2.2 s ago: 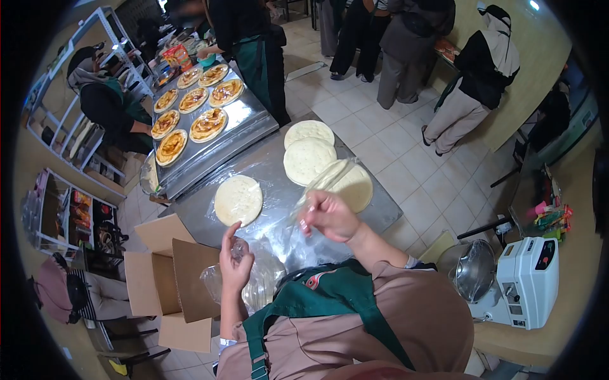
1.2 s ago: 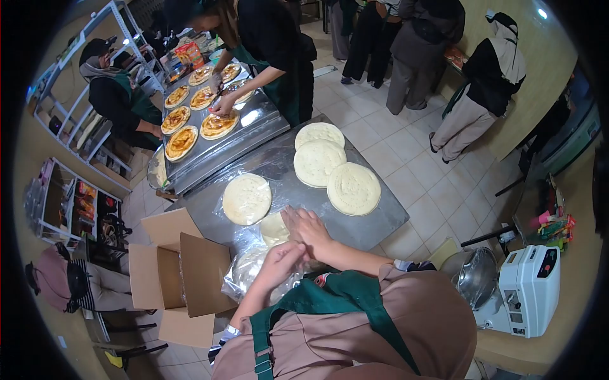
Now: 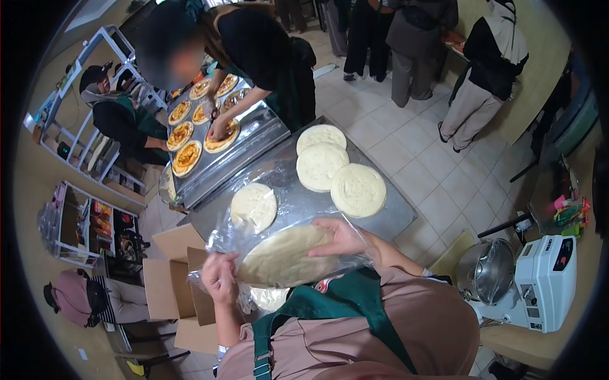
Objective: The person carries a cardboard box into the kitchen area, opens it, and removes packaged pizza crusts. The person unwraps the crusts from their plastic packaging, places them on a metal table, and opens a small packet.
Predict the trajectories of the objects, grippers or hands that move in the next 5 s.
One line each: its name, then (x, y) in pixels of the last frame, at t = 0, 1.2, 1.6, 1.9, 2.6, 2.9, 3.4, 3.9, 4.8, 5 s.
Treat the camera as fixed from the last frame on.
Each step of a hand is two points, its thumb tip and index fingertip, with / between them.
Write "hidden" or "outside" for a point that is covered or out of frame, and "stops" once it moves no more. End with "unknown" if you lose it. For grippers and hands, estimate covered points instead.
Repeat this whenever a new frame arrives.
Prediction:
round pizza crust: (288, 256) (329, 240) stops
round pizza crust: (254, 208) (247, 208) (210, 196) (237, 258) (253, 259) (251, 264) (253, 264) (248, 259) (246, 265) (252, 263)
bunch of clear plastic wrappers: (224, 280) (221, 318) (250, 309) (257, 304) (263, 308) (260, 309) (241, 301) (241, 304) (237, 310) (245, 306)
left hand: (227, 260)/(235, 258) (216, 351)/(229, 353) (210, 289)/(236, 280) (206, 275)/(233, 252) (267, 295)/(274, 265) (266, 299)/(270, 266) (270, 289)/(271, 268) (265, 281)/(262, 265) (264, 281)/(258, 267) (263, 275)/(257, 266)
right hand: (314, 256)/(302, 233) (272, 197)/(275, 201) (235, 211)/(235, 211) (266, 296)/(263, 292) (300, 197)/(297, 191) (296, 197)/(297, 197) (301, 189)/(303, 188) (282, 227)/(284, 224) (274, 241)/(276, 240) (299, 202)/(298, 206)

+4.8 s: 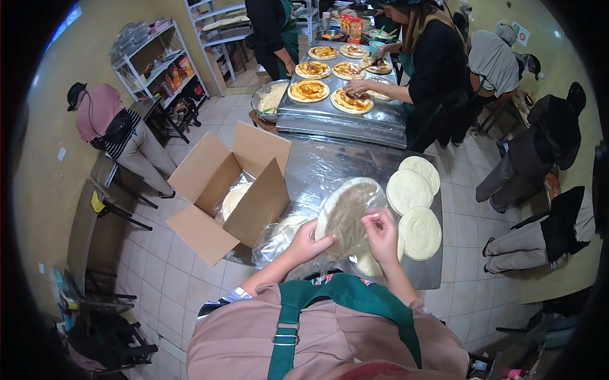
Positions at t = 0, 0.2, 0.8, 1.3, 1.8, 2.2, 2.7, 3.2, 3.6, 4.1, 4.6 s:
round pizza crust: (348, 218) (366, 223) (389, 229) (340, 253) (353, 234) (345, 221) (403, 207) (375, 242) (406, 182) (373, 177) (373, 177)
round pizza crust: (288, 237) (288, 237) (288, 237) (288, 237) (288, 237) (288, 237) (288, 237) (288, 237) (288, 237) (294, 241) (231, 198)
bunch of clear plastic wrappers: (281, 245) (283, 247) (286, 232) (314, 245) (301, 247) (307, 244) (296, 245) (312, 216) (245, 202) (124, 260) (187, 256)
left hand: (331, 241)/(334, 226) (325, 235)/(324, 223) (362, 255)/(357, 240) (344, 213)/(347, 228) (328, 208)/(325, 224) (366, 241)/(355, 253) (324, 209)/(323, 211) (346, 218)/(346, 219) (192, 213)/(183, 187) (125, 303)/(121, 299) (200, 248)/(223, 244)
right hand: (368, 218)/(371, 218) (436, 210)/(432, 211) (361, 239)/(361, 238) (346, 241)/(350, 231) (382, 216)/(386, 215) (356, 226)/(363, 206) (417, 229)/(423, 220) (402, 259)/(401, 244) (429, 203)/(420, 192) (321, 229)/(332, 227) (325, 222)/(335, 210)

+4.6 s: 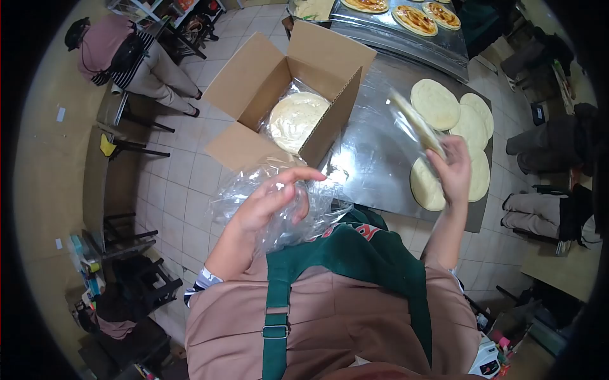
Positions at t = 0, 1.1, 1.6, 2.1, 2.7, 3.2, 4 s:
round pizza crust: (417, 125) (332, 185) (393, 268) (474, 332) (462, 336) (465, 298) (476, 300)
bunch of clear plastic wrappers: (271, 204) (284, 229) (343, 248) (396, 262) (437, 305) (440, 310) (421, 290)
left hand: (299, 192)/(322, 179) (241, 175)/(261, 150) (313, 212)/(338, 187) (431, 233)/(427, 219) (456, 301)/(452, 302) (451, 312)/(446, 313) (443, 301)/(444, 289)
right hand: (428, 154)/(438, 142) (375, 175)/(381, 173) (419, 295)/(420, 291) (482, 364)/(482, 358) (455, 348)/(456, 345) (448, 294)/(460, 286) (479, 296)/(492, 287)

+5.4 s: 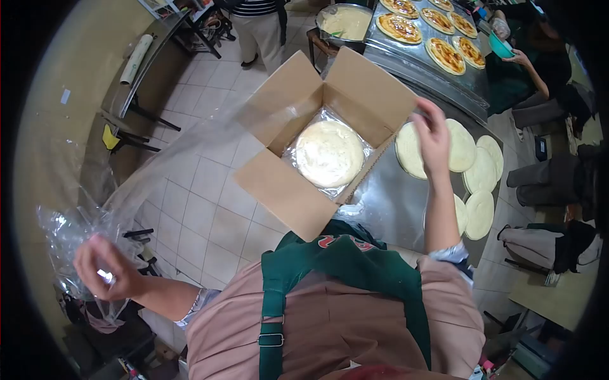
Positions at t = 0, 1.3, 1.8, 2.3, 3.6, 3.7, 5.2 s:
round pizza crust with browned underside: (329, 153) (346, 167) (508, 192) (440, 209) (444, 219) stops
round pizza crust: hidden hidden hidden hidden (473, 178) (471, 183) (442, 189)
bunch of clear plastic wrappers: (86, 247) (224, 51) (342, 133) (346, 139) stops
clear plastic wrapper: hidden hidden hidden hidden (483, 187) (481, 193) (455, 193)
clear plastic wrapper: (327, 155) (345, 164) (509, 187) (440, 212) (446, 223) stops
left hand: (93, 238)/(89, 238) (290, 156)/(280, 167) (357, 175)/(362, 172) (360, 161)/(364, 152) (454, 176)/(465, 165) (451, 179)/(462, 169) (442, 216)/(453, 186)
right hand: (416, 117)/(418, 101) (380, 157)/(371, 149) (522, 222)/(540, 208) (449, 227)/(461, 225) (495, 241)/(502, 227) (495, 243)/(500, 232) (480, 197)/(475, 189)

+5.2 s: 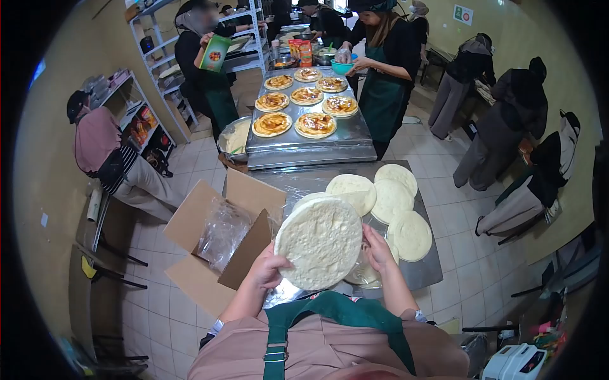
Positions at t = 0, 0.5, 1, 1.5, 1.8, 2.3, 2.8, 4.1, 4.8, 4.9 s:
round pizza crust with browned underside: (366, 266) (366, 266) (366, 266) (366, 266) (366, 266) (362, 256) (354, 235) (273, 214) (267, 248) (270, 250)
round pizza crust: (319, 243) (317, 245) (324, 267) (347, 184) (315, 205) stops
clear plastic wrapper: (319, 241) (314, 244) (321, 264) (181, 244) (199, 219) (243, 245) (230, 248) hidden hidden hidden
clear plastic wrapper: (366, 269) (366, 269) (366, 269) (366, 269) (366, 269) (363, 257) (353, 235) (265, 214) (261, 248) (266, 249)
left hand: (289, 266)/(298, 238) (292, 264)/(295, 238) (287, 251)/(299, 242) (127, 259)/(132, 252) (199, 246)/(204, 243) (252, 261)/(254, 260) (241, 268)/(249, 255) (254, 222)/(258, 203) (250, 248)/(253, 232) (252, 254)/(254, 238)
right hand: (365, 229)/(359, 225) (368, 240)/(361, 229) (356, 255)/(348, 241) (357, 206)/(363, 194) (327, 279)/(334, 250) (336, 279)/(333, 267) (356, 229)/(355, 228) (286, 177)/(283, 146) (286, 209)/(290, 176) (290, 212)/(294, 183)

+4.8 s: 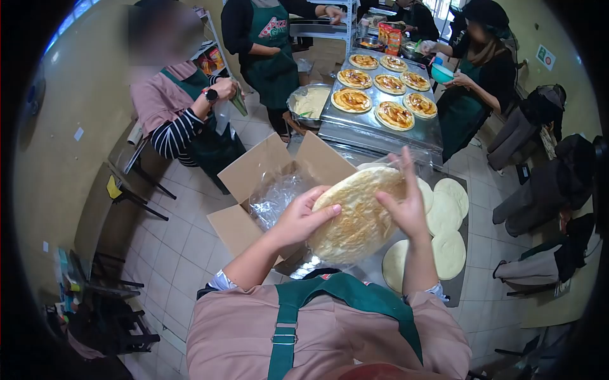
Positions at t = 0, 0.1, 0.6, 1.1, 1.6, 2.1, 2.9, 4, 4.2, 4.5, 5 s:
round pizza crust with browned underside: (357, 215) (354, 218) (347, 218) (349, 194) (367, 213) (361, 221) (435, 227) (400, 243) stops
clear plastic wrapper: (359, 213) (356, 216) (353, 216) (371, 199) (382, 214) (386, 224) (295, 178) (305, 196) hidden hidden hidden
left hand: (341, 210)/(344, 195) (341, 216)/(343, 201) (320, 197)/(331, 184) (314, 204)/(316, 182) (339, 222)/(339, 196) (328, 230)/(330, 200) (212, 172)/(225, 171) (271, 222)/(287, 209) (301, 220)/(308, 203) (417, 315)/(433, 301) (459, 339)/(466, 331)
right hand: (395, 183)/(404, 154) (385, 188)/(396, 162) (384, 202)/(392, 177) (443, 200)/(442, 189) (428, 214)/(421, 208) (422, 236)/(421, 215) (425, 238)/(433, 235) (362, 338)/(367, 335) (357, 365)/(359, 365) outside outside

